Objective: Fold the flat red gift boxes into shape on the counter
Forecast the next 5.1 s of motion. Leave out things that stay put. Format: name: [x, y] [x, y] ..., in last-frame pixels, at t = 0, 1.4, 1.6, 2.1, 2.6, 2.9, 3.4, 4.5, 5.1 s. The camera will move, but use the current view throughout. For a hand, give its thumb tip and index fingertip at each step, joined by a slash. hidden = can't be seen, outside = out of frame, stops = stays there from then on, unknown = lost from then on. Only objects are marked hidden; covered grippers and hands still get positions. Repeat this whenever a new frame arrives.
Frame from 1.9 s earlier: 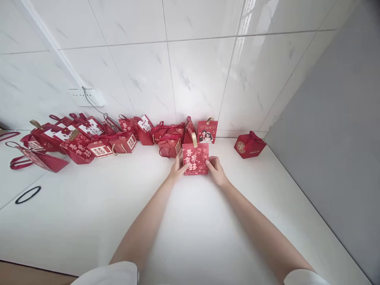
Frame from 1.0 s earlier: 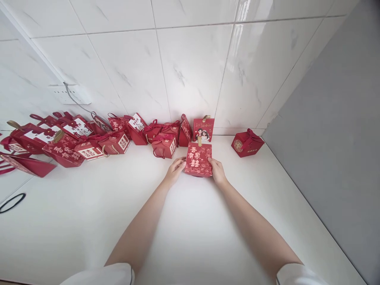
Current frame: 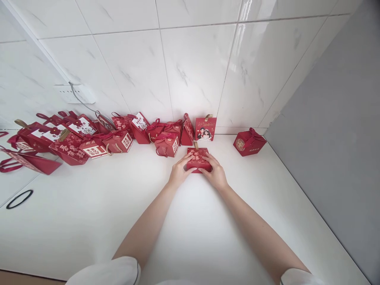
red floral gift box with gold characters: [198, 160] [199, 158] [199, 160] [199, 160] [200, 166] [200, 167] [203, 155] [197, 157] [197, 156]
left hand: [196, 168]/[194, 156] [191, 168]/[188, 165] [189, 168]/[187, 167] [189, 170]/[187, 168] [190, 174]/[190, 170] [190, 179]/[189, 175] [194, 169]/[190, 162] [194, 171]/[192, 171] [193, 173]/[190, 173]
right hand: [200, 168]/[202, 157] [209, 164]/[211, 162] [211, 166]/[211, 164] [210, 170]/[211, 167] [213, 175]/[210, 173] [212, 173]/[210, 171] [200, 173]/[205, 171] [204, 168]/[205, 167] [204, 169]/[204, 167]

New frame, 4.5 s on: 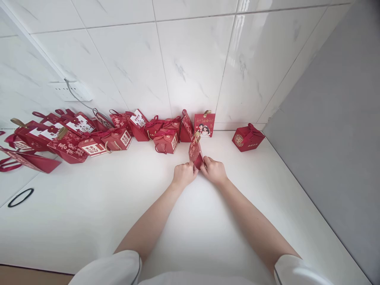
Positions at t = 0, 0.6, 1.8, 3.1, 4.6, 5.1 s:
left hand: [193, 167]/[191, 167] [192, 169]/[189, 169] [184, 161]/[184, 159] [195, 167]/[196, 154] [184, 165]/[189, 159] [185, 164]/[190, 159]
right hand: [203, 163]/[204, 163] [203, 165]/[203, 163] [205, 159]/[205, 160] [199, 165]/[198, 155] unknown

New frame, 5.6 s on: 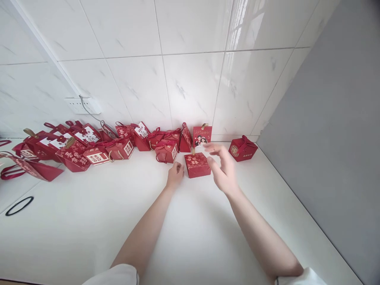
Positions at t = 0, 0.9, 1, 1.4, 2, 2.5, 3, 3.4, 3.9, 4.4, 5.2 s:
red floral gift box with gold characters: [197, 165] [197, 163] [196, 164] [195, 164] [194, 160] [196, 163] [198, 175] [195, 172] [195, 165] [195, 164] [198, 161]
left hand: [184, 165]/[184, 168] [189, 166]/[184, 159] [189, 167]/[185, 160] [187, 167]/[187, 162] [185, 164]/[183, 163] [187, 166]/[183, 157] [195, 165]/[196, 163] [191, 167]/[184, 154] [186, 165]/[190, 160] [186, 164]/[190, 160] [189, 170]/[189, 164]
right hand: [214, 165]/[206, 162] [208, 164]/[207, 164] [207, 164]/[206, 165] [206, 165]/[205, 166] [205, 161]/[206, 166] [208, 162]/[208, 156] [198, 160]/[198, 161] [204, 158]/[200, 152] [205, 162]/[199, 159] [205, 162]/[199, 159] [206, 161]/[203, 159]

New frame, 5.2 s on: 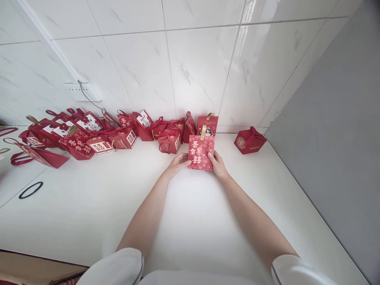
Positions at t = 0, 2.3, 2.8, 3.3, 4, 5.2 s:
red floral gift box with gold characters: [201, 153] [195, 151] [195, 151] [195, 151] [192, 147] [169, 187]
left hand: [192, 162]/[192, 155] [190, 166]/[190, 170] [191, 166]/[190, 170] [191, 165]/[190, 166] [184, 154]/[183, 148] [161, 187]/[162, 179]

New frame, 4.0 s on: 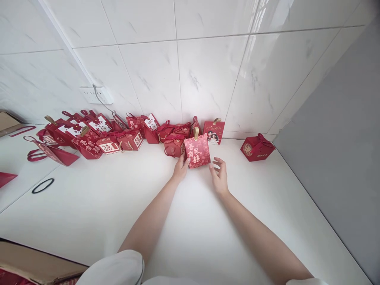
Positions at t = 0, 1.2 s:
red floral gift box with gold characters: [197, 151] [174, 191]
left hand: [189, 158]/[188, 152] [166, 190]/[167, 182]
right hand: [212, 166]/[215, 159] [210, 168]/[208, 170]

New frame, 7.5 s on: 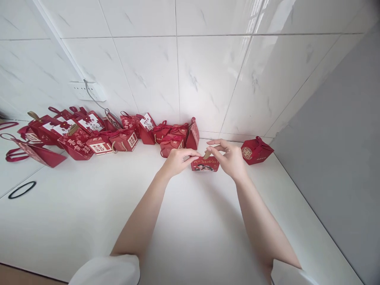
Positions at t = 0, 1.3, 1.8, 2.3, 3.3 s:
red gift box with wedding couple picture: [205, 163] [199, 155] [200, 165] [206, 161] [200, 159]
left hand: [198, 157]/[202, 157] [191, 156]/[190, 153] [193, 177]/[192, 176] [199, 176]/[194, 174] [195, 177]/[194, 178]
right hand: [209, 147]/[207, 145] [210, 158]/[211, 155] [211, 172]/[208, 171] [208, 174]/[210, 176] [208, 174]/[210, 176]

